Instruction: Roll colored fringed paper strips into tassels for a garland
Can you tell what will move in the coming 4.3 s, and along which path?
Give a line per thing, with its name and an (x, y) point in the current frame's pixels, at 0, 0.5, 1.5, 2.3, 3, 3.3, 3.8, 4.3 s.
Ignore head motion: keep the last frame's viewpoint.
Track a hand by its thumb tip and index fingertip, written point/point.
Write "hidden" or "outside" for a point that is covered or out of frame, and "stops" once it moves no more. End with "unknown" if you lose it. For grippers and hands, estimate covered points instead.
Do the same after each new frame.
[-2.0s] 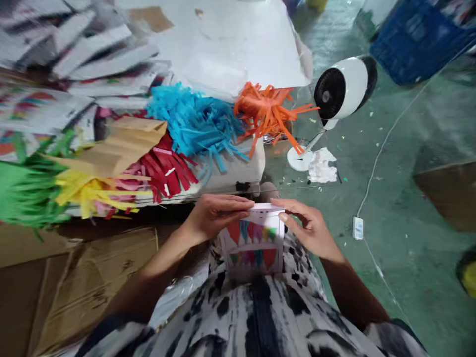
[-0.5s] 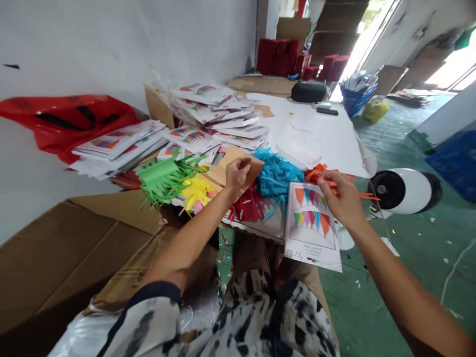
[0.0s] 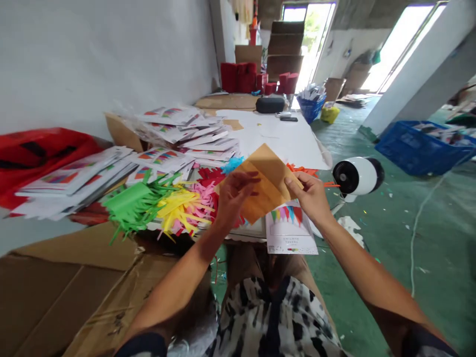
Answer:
printed tassel bunting packet: (290, 224) (293, 234) (294, 228) (286, 214) (298, 279) (301, 287) (297, 281) (298, 283)
folded gold foil sheet: (262, 182) (282, 198) (263, 202) (217, 189) stops
left hand: (256, 183)/(253, 179) (298, 175)/(288, 178) (267, 172)/(262, 178) (284, 190)/(267, 175) (300, 272)/(295, 248) (303, 272)/(308, 260) (301, 262)/(303, 253) (307, 263)/(309, 255)
right hand: (284, 180)/(281, 183) (309, 200)/(303, 191) (305, 198)/(301, 198) (297, 204)/(312, 189) (309, 265)/(330, 232) (311, 273)/(339, 237) (327, 271)/(331, 266) (312, 262)/(314, 261)

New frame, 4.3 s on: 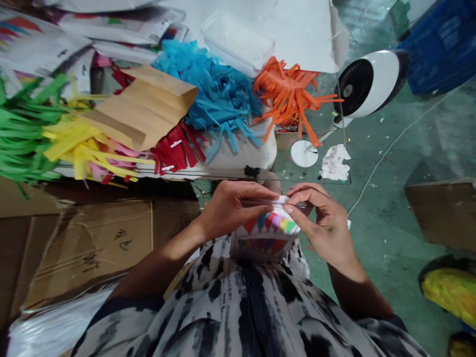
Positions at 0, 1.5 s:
printed tassel bunting packet: (264, 231) (266, 209)
left hand: (278, 210)/(283, 198) (235, 235)/(241, 216)
right hand: (285, 207)/(287, 205) (302, 184)/(300, 161)

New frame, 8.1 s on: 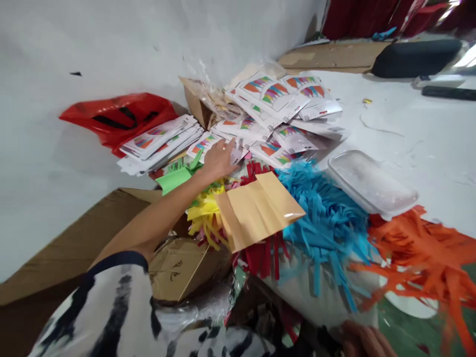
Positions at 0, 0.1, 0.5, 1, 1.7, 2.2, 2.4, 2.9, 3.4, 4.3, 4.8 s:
folded gold foil sheet: (258, 209) (258, 209) (258, 209) (266, 192) (272, 231) (246, 261) (235, 250) (232, 253) (231, 247) (233, 237) (216, 268)
left hand: (238, 165)/(235, 137) (234, 169)/(233, 149) (195, 213)/(200, 205) (226, 214)/(234, 196) (245, 232)/(241, 224) (197, 250)/(206, 228) (163, 255)/(185, 223) (92, 260)/(172, 254) (182, 297)/(199, 250) (213, 302)/(221, 292) (198, 265)/(203, 239)

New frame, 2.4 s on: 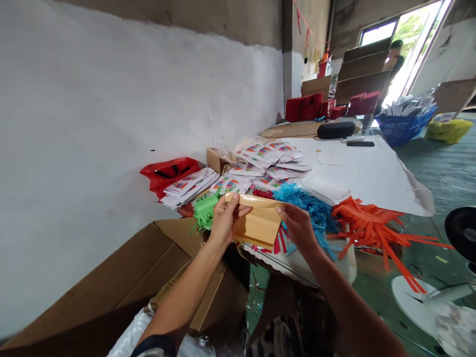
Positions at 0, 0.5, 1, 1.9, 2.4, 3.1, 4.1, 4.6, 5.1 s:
folded gold foil sheet: (257, 220) (256, 219) (255, 216) (256, 212) (246, 242) (254, 172) (262, 184) stops
left hand: (241, 193)/(238, 197) (222, 194)/(234, 208) (241, 222)/(242, 212) (252, 236)/(256, 223) (247, 207)/(246, 202) (239, 167)/(239, 169) (281, 211)/(288, 211) (332, 238)/(342, 243) (342, 236)/(351, 240)
right hand: (276, 208)/(273, 210) (279, 212)/(276, 210) (292, 246)/(278, 252) (266, 225)/(268, 224) (269, 233)/(275, 243) (299, 256)/(294, 254) unknown

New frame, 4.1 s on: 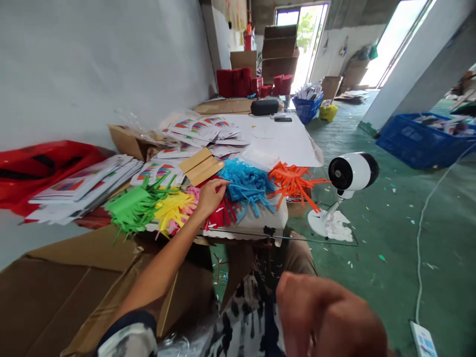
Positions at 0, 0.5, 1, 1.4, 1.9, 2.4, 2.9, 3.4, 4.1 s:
orange fringed paper strip: hidden (286, 177) (288, 176) (289, 175) (286, 175) (288, 174) (323, 155) (342, 155) (296, 190)
left hand: (225, 187)/(232, 185) (269, 198)/(276, 199) (276, 194)/(282, 195) (269, 188)/(275, 186) (272, 175)/(277, 172) (278, 178)/(280, 179) (270, 175)/(273, 179) (303, 163)/(305, 158) (293, 188)/(280, 193)
right hand: outside (291, 171)/(292, 176) (292, 172)/(294, 171) (294, 172)/(291, 175) (293, 177)/(293, 179) (297, 169)/(297, 171) (357, 140)/(357, 147) (358, 156)/(357, 157) (326, 179)/(312, 164)

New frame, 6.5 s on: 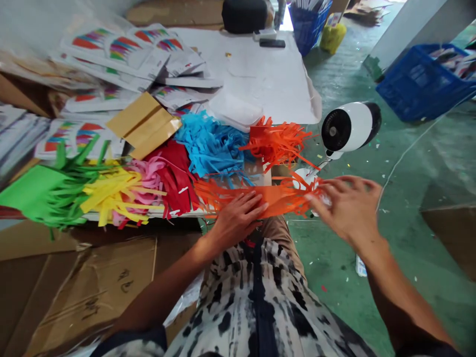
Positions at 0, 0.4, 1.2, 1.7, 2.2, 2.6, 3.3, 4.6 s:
orange fringed paper strip: (266, 199) (263, 201) (261, 199) (267, 197) (260, 197) (266, 204) (259, 206) (264, 207)
left hand: (260, 222)/(269, 206) (256, 216)/(263, 211) (248, 197)/(243, 196) (260, 202)/(267, 201) (229, 203)/(245, 207) (256, 221)/(264, 209) (245, 204)/(241, 206) (260, 218)/(264, 212)
right hand: (308, 199)/(314, 191) (277, 218)/(269, 211) (276, 195)/(282, 201) (281, 192)/(282, 188) (284, 213)/(272, 206) (281, 222)/(270, 215) (275, 205)/(278, 209) (279, 218)/(271, 210)

